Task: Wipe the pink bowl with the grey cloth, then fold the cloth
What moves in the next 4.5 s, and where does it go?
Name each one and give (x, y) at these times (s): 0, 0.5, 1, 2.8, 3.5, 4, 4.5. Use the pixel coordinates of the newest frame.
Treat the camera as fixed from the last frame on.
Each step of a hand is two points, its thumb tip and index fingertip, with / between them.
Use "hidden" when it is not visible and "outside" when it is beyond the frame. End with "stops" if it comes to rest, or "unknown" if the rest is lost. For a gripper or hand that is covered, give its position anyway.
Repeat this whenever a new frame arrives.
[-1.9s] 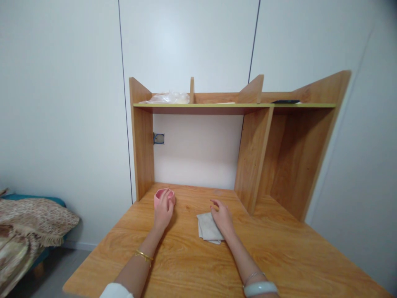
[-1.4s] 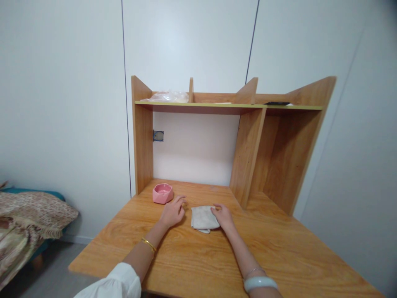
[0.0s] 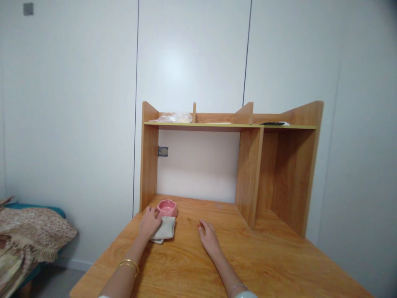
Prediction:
pink bowl: (167, 209) (167, 209) (167, 209) (194, 212) (196, 217) stops
grey cloth: (164, 229) (161, 231) (161, 231) (161, 229) (161, 229) (156, 228) (170, 227)
left hand: (157, 216)/(158, 214) (170, 222)/(171, 219) (167, 217)/(167, 211) (192, 218)/(192, 220) (195, 220)/(195, 222) (180, 224)/(179, 219) (181, 224)/(181, 215)
right hand: (200, 227)/(198, 222) (196, 232)/(193, 225) (194, 234)/(192, 226) (209, 232)/(208, 218) (205, 237)/(204, 219) (207, 236)/(204, 220) (202, 235)/(200, 219)

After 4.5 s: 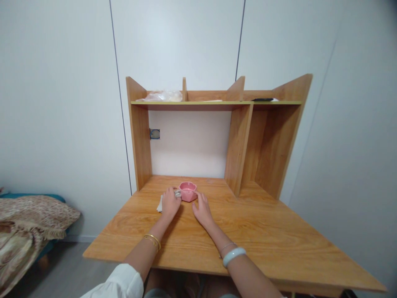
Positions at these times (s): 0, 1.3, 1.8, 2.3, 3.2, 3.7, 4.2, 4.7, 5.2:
pink bowl: (188, 191) (189, 191) (193, 195) (190, 196) (192, 201) (190, 204) stops
grey cloth: (166, 200) (212, 193) (206, 191) (212, 188) (203, 201) (205, 203) (198, 203) (201, 204) hidden
left hand: (176, 197)/(176, 190) (186, 189)/(182, 190) (189, 192)/(188, 190) (183, 193)/(181, 191) (185, 196)/(185, 190) (182, 201)/(184, 192) (182, 198)/(185, 191) (186, 205)/(188, 192) (184, 202)/(185, 192)
right hand: (195, 204)/(192, 192) (212, 193)/(217, 198) (209, 189)/(209, 190) (223, 187)/(220, 189) (201, 193)/(202, 193) (211, 188)/(210, 186) (198, 199)/(196, 190) (201, 206)/(199, 197) unknown

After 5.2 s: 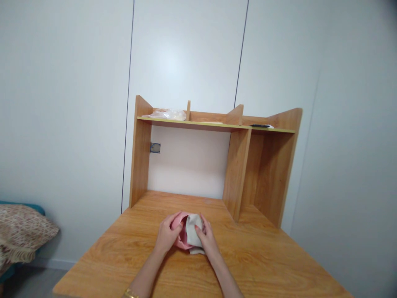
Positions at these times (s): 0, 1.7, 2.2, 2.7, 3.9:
pink bowl: (185, 231) (195, 219) (194, 219) (193, 222) (199, 221)
left hand: (180, 226)/(182, 213) (194, 234)/(185, 210) (193, 234)/(186, 216) (190, 230)/(185, 210) (196, 236)/(188, 213)

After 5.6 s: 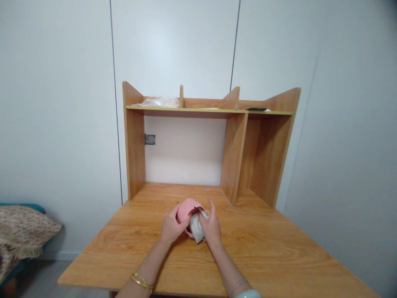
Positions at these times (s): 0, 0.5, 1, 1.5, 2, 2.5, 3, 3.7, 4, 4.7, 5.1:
pink bowl: (190, 215) (196, 207) (193, 209) (191, 209) (192, 208) (190, 210) (192, 212) (194, 211) (196, 213) (190, 211) (178, 206)
left hand: (187, 217)/(183, 204) (194, 219)/(186, 201) (190, 217)/(185, 206) (188, 217)/(184, 208) (187, 218)/(184, 209) (185, 219)/(184, 208) (188, 219)/(183, 203) (192, 222)/(186, 217) (192, 223)/(188, 211) (189, 217)/(184, 207) (174, 204)/(173, 212)

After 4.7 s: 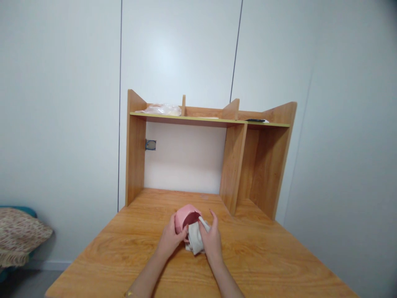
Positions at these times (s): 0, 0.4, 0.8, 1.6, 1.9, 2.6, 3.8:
pink bowl: (188, 220) (175, 214) (172, 212) (223, 214) (225, 216) stops
grey cloth: (195, 237) (194, 235) (192, 240) (192, 240) (192, 240) (189, 245) (212, 242)
left hand: (186, 226)/(181, 216) (172, 213)/(171, 221) (168, 212)/(167, 221) (178, 217)/(182, 224) (183, 221)/(184, 233) (183, 223)/(186, 237) (173, 235)/(179, 226)
right hand: (200, 222)/(209, 212) (200, 218)/(203, 214) (181, 209)/(182, 205) (232, 212)/(233, 213) (233, 214)/(235, 216) (192, 233)/(195, 233) (236, 243)/(239, 248)

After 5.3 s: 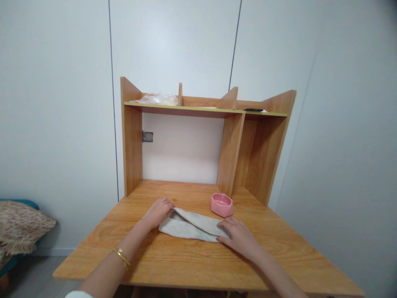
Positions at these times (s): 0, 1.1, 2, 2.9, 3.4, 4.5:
grey cloth: (195, 226) (197, 227) (198, 224) (176, 223) (182, 224) (234, 227)
left hand: (172, 210)/(174, 213) (158, 224)/(164, 229) (197, 243)/(197, 244) (189, 253)/(196, 240) (168, 219)/(174, 223) (171, 220)/(176, 220)
right hand: (220, 237)/(218, 230) (236, 238)/(230, 239) (226, 223)/(228, 221) (165, 213)/(166, 213) (195, 222)/(203, 231) (251, 222)/(248, 223)

